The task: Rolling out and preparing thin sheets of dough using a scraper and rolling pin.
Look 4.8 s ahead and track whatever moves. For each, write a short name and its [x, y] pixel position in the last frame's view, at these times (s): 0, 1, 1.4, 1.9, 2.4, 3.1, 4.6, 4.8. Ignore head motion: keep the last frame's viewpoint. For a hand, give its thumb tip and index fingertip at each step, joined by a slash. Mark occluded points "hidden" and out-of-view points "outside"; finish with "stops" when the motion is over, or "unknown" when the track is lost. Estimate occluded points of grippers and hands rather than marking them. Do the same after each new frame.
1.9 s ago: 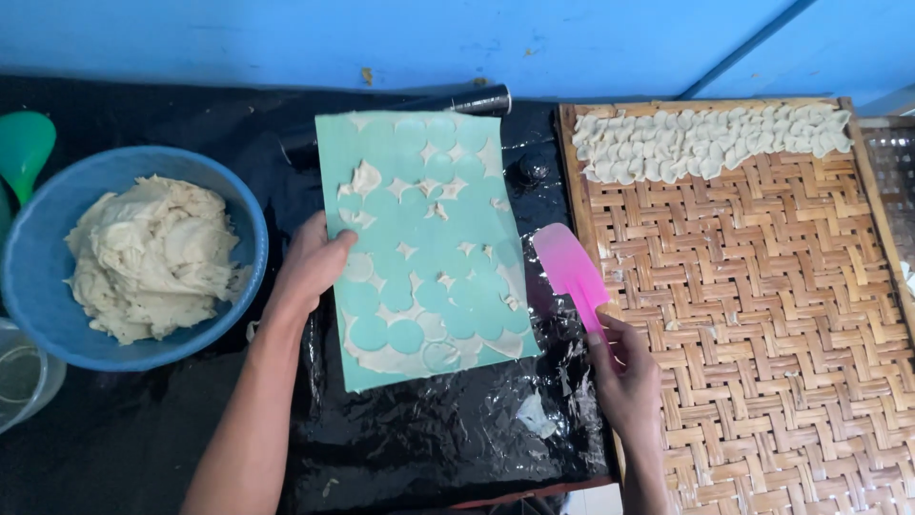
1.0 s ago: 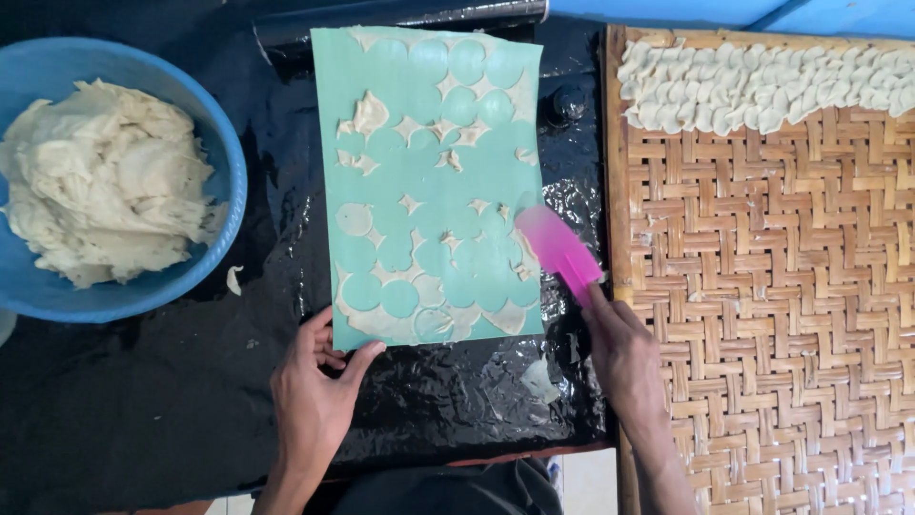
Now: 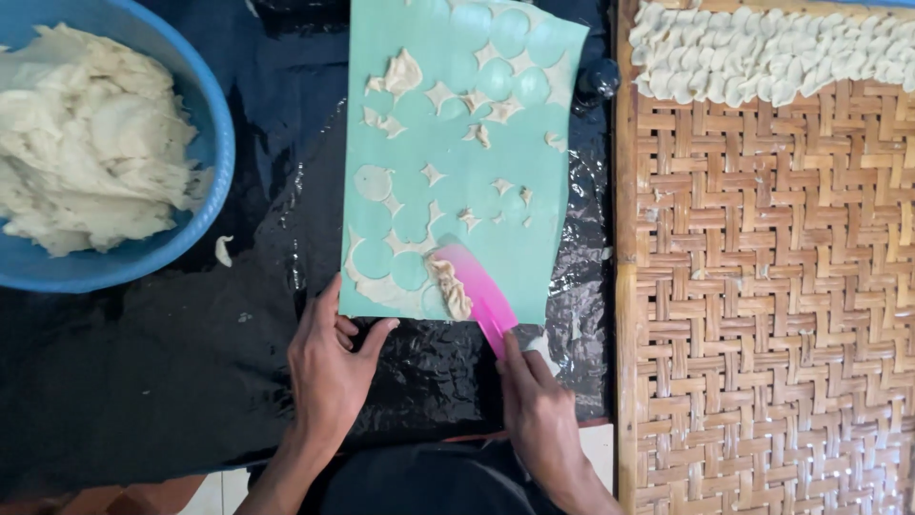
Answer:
light green plastic sheet: [457, 157] [455, 170] [466, 166] [458, 171] [456, 172] [451, 177] [446, 212] [443, 206]
pink spatula: [493, 315] [539, 331] [459, 305] [536, 288] [478, 302] [464, 275] [554, 331] [525, 288]
small portion of dough scraps: [449, 283] [427, 262] [427, 263] [422, 258] [399, 244] [411, 193] [453, 151] [453, 151]
left hand: [391, 327]/[342, 275] [378, 331]/[344, 273] [373, 336]/[353, 276] [361, 310]/[358, 289] [365, 313]/[363, 290] [362, 319]/[360, 299] [337, 306]/[326, 270] [339, 310]/[326, 268]
right hand: [504, 368]/[508, 330] [598, 353]/[562, 317] [524, 331]/[472, 302] [570, 316]/[563, 280] [518, 332]/[494, 299] [504, 319]/[489, 280] [608, 379]/[593, 329] [566, 334]/[553, 295]

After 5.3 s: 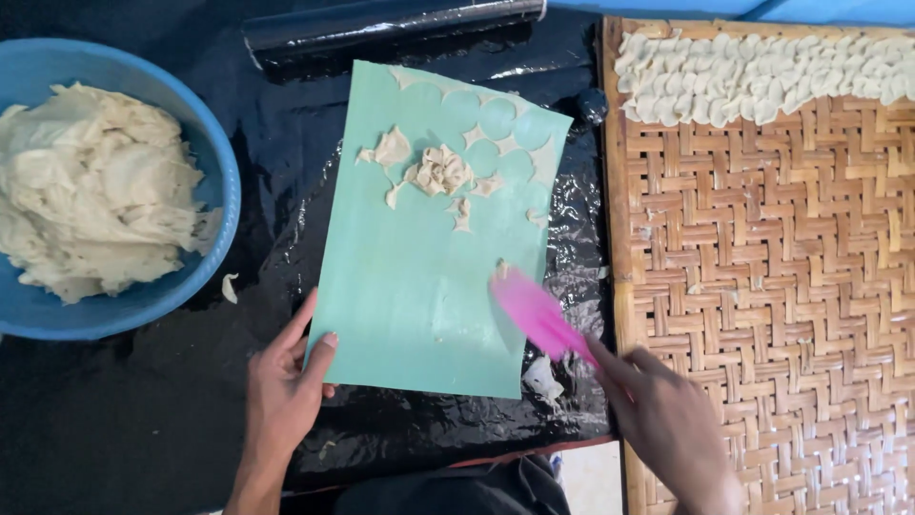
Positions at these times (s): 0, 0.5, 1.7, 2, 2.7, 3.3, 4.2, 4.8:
light green plastic sheet: [433, 236] [437, 237] [447, 259] [443, 259] [447, 271] [450, 279] [461, 295] [466, 298]
pink spatula: [556, 330] [570, 363] [577, 262] [535, 224] [542, 185] [554, 209] [591, 233] [504, 292]
small portion of dough scraps: [439, 170] [439, 170] [439, 170] [474, 192] [461, 207] [461, 207] [472, 224] [451, 274]
left hand: [333, 334]/[318, 289] [323, 332]/[314, 293] [328, 336]/[321, 298] [329, 334]/[318, 301] [327, 342]/[317, 303] [326, 340]/[319, 304] [327, 336]/[329, 310] [344, 362]/[342, 334]
right hand: [605, 378]/[588, 329] [614, 419]/[604, 371] [612, 309]/[611, 276] [566, 274]/[565, 240] [567, 232]/[565, 210] [584, 259]/[587, 227] [624, 289]/[627, 254] [563, 334]/[537, 301]

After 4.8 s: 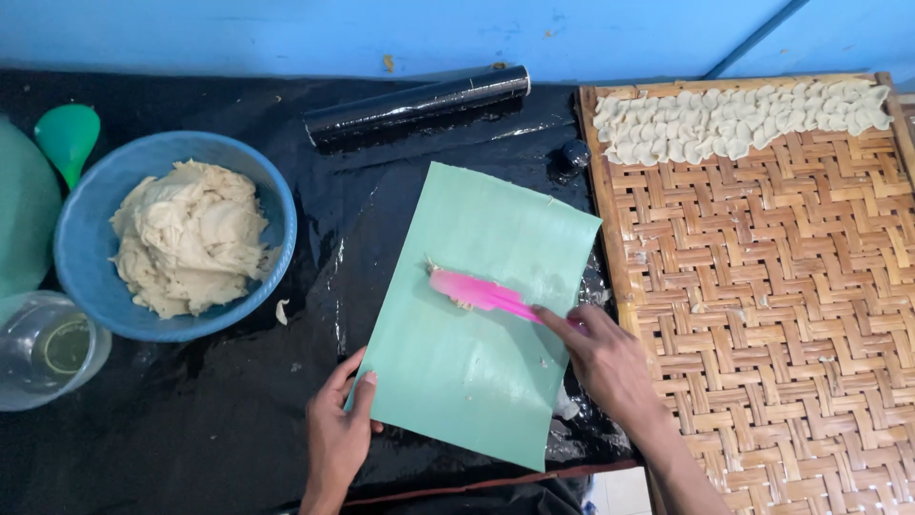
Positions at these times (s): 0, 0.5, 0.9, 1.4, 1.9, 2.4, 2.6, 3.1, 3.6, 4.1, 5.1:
light green plastic sheet: [479, 315] [493, 303] [505, 300] [501, 267] [484, 245] [487, 247] [485, 250] [494, 251] [495, 255] [496, 252] [482, 248]
pink spatula: [509, 302] [520, 301] [494, 320] [523, 288] [494, 333] [490, 302] [488, 322] [528, 342] [585, 316] [516, 341] [503, 357]
small portion of dough scraps: [462, 290] [465, 269] [452, 313] [450, 297] [442, 323] [448, 316] [447, 328] [450, 330] [451, 331] [451, 331] [443, 321]
left hand: [373, 374]/[371, 353] [405, 381]/[395, 345] [403, 363]/[398, 339] [398, 339]/[399, 317] [387, 327]/[391, 306] [390, 329]/[395, 307] [389, 328]/[394, 306] [392, 342]/[400, 318] stops
right hand: [567, 338]/[537, 307] [552, 345]/[552, 319] [561, 349]/[520, 315] [576, 326]/[559, 290] [587, 369]/[534, 345] [564, 330]/[541, 307] [587, 336]/[531, 318] [614, 378]/[583, 351] [637, 362]/[632, 339] [568, 389]/[562, 365] [583, 396]/[563, 363]

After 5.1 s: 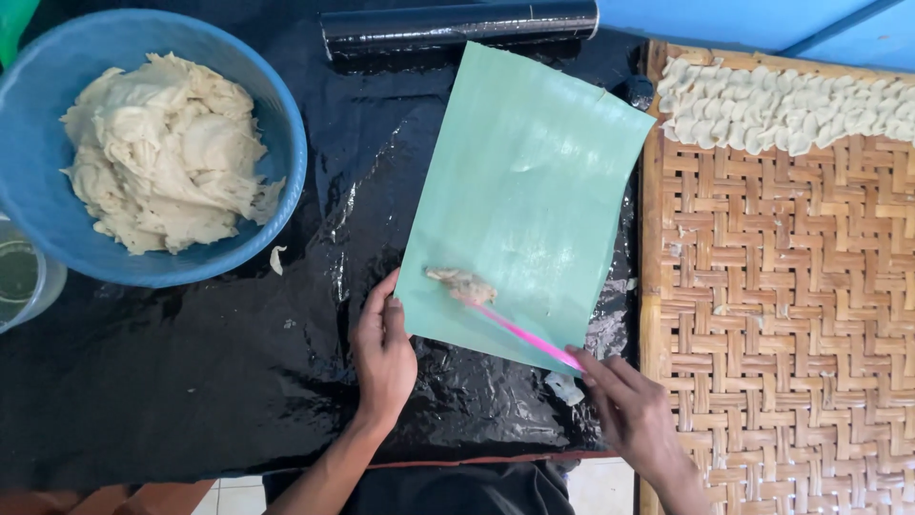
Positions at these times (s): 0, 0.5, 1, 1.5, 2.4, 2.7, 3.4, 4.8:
light green plastic sheet: [523, 213] [525, 213] [521, 214] [490, 208] stops
pink spatula: [519, 332] [523, 317] [523, 286] [622, 261] [669, 247] stops
black rolling pin: [459, 26] [459, 26] [459, 26] [459, 26] [447, 39] [445, 117] [466, 308] [454, 320]
left hand: [397, 301]/[407, 273] [400, 303]/[412, 276] [397, 299]/[407, 273] [405, 235]/[381, 204] [399, 154]/[367, 101] [383, 237]/[349, 174] [421, 335]/[419, 281] [427, 344]/[431, 290]
right hand: [591, 380]/[578, 345] [581, 353]/[576, 345] [592, 331]/[580, 299] [659, 326]/[661, 290] [570, 366]/[530, 319] [575, 369]/[531, 319] [517, 314]/[528, 259] [513, 316]/[532, 264]

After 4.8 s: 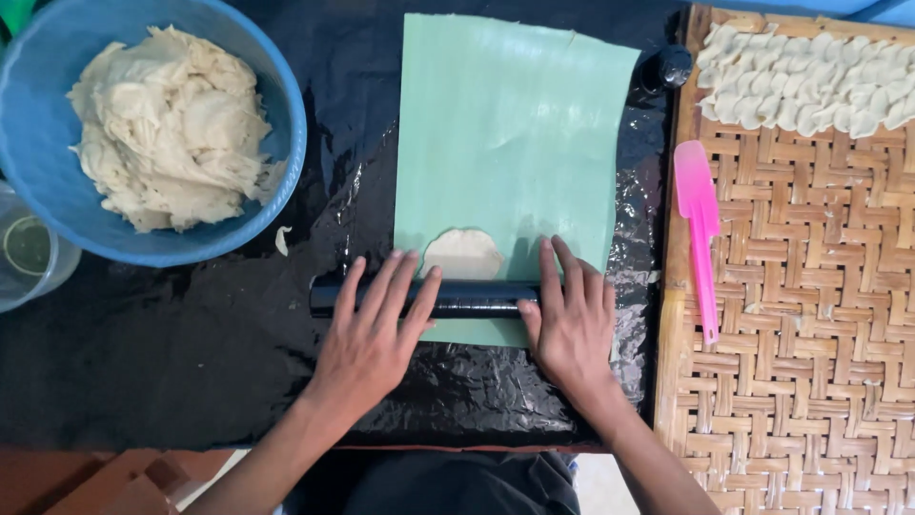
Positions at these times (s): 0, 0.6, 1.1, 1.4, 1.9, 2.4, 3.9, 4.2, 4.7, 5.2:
black rolling pin: [460, 299] [459, 329] [459, 301] [462, 269] [455, 310] [455, 261] [473, 249] [459, 296] [467, 244] [465, 278]
left hand: [430, 323]/[435, 268] [405, 352]/[427, 312] [436, 319]/[416, 257] [435, 232]/[409, 169] [419, 335]/[419, 289] [418, 288]/[418, 241] [428, 275]/[428, 224] [422, 321]/[430, 274] [451, 207]/[424, 132] [419, 299]/[425, 254]
right hand: [522, 298]/[546, 244] [525, 350]/[548, 312] [513, 309]/[521, 257] [517, 228]/[528, 176] [507, 330]/[534, 270] [509, 284]/[529, 225] [535, 352]/[523, 323] [516, 326]/[521, 281] [518, 205]/[547, 145] [504, 301]/[541, 249]

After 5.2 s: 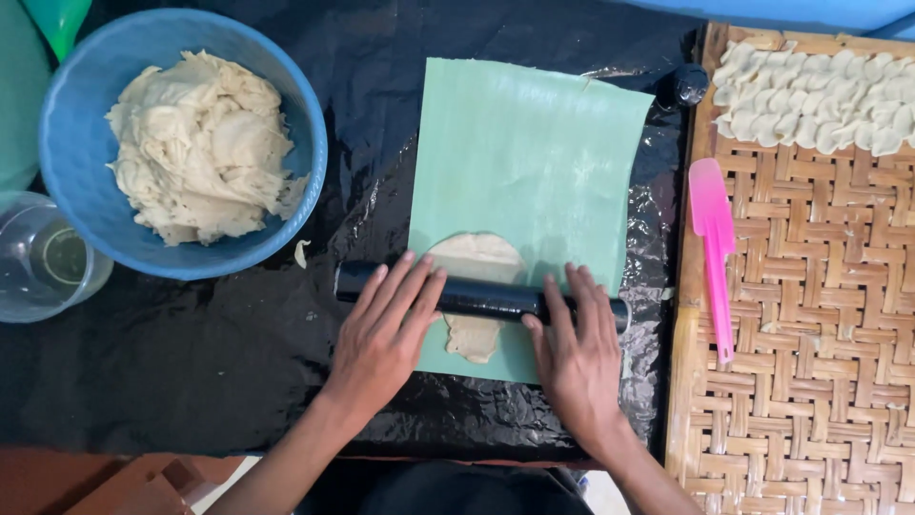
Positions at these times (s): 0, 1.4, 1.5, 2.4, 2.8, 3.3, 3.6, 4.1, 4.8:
light green plastic sheet: [522, 223] [522, 223] [522, 223] [522, 223] [522, 223] [534, 198] [521, 176] [528, 185] [542, 147]
black rolling pin: [482, 299] [489, 255] [487, 264] [507, 161] [503, 158] [499, 181] [482, 212] [485, 273] [492, 222]
small portion of dough scraps: [473, 292] [473, 292] [473, 292] [473, 292] [473, 292] [487, 245] [476, 220] [481, 223] [491, 186]
left hand: [435, 318]/[442, 273] [443, 269]/[442, 224] [442, 285]/[442, 242] [474, 62]/[448, 40] [461, 181]/[463, 131] [465, 202]/[446, 153] [466, 224]/[441, 146] [437, 314]/[448, 259] [475, 209]/[453, 139]
right hand: [521, 322]/[559, 270] [530, 267]/[549, 226] [523, 289]/[541, 244] [593, 39]/[610, 4] [565, 83]/[571, 55] [546, 97]/[568, 45] [540, 198]/[582, 143] [525, 338]/[563, 278] [551, 205]/[584, 153]

